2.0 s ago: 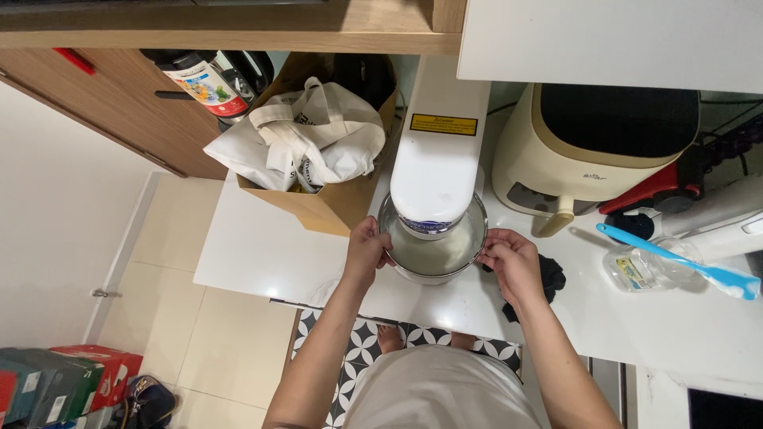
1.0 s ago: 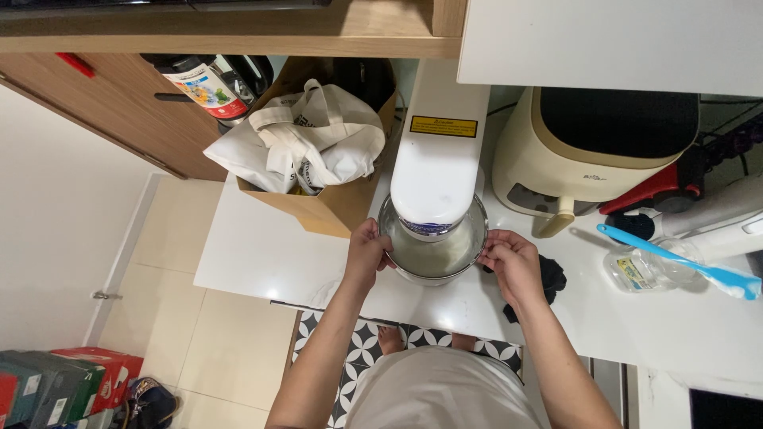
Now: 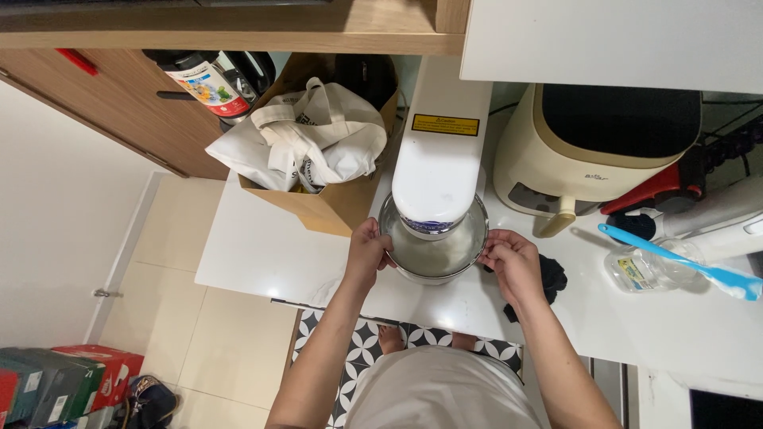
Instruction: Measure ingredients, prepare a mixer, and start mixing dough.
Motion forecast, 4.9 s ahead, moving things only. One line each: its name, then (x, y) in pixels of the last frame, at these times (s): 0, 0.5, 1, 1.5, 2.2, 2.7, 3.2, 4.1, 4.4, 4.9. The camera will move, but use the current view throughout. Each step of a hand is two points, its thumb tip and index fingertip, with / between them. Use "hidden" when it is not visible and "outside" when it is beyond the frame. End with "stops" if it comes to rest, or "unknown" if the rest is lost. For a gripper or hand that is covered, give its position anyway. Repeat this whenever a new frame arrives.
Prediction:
left hand: (390, 243)/(379, 238) (389, 242)/(378, 239) (385, 232)/(378, 230) (385, 231)/(382, 221) stops
right hand: (493, 249)/(486, 237) (493, 248)/(486, 235) (507, 213)/(488, 213) (502, 207)/(488, 209) stops

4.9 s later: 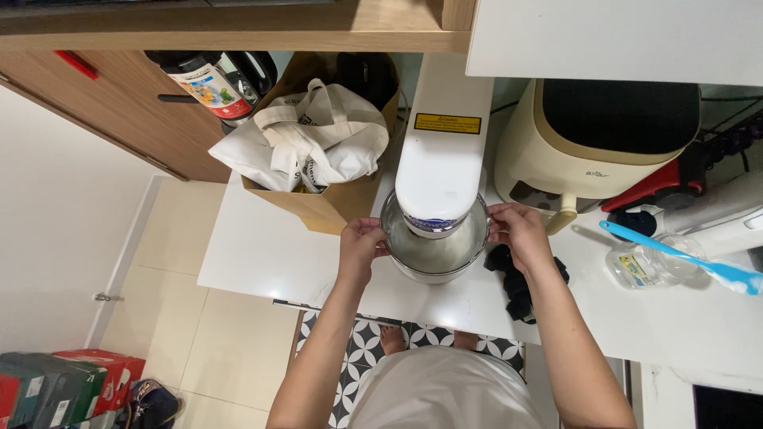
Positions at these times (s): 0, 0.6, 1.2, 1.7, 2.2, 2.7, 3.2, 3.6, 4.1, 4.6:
right hand: (500, 212)/(488, 212) (499, 213)/(487, 212) (500, 212)/(488, 213) (502, 213)/(488, 213) (501, 213)/(489, 213) (502, 214)/(490, 213) (500, 202)/(491, 209) (468, 156)/(465, 166) (502, 182)/(489, 210) (505, 197)/(489, 217)

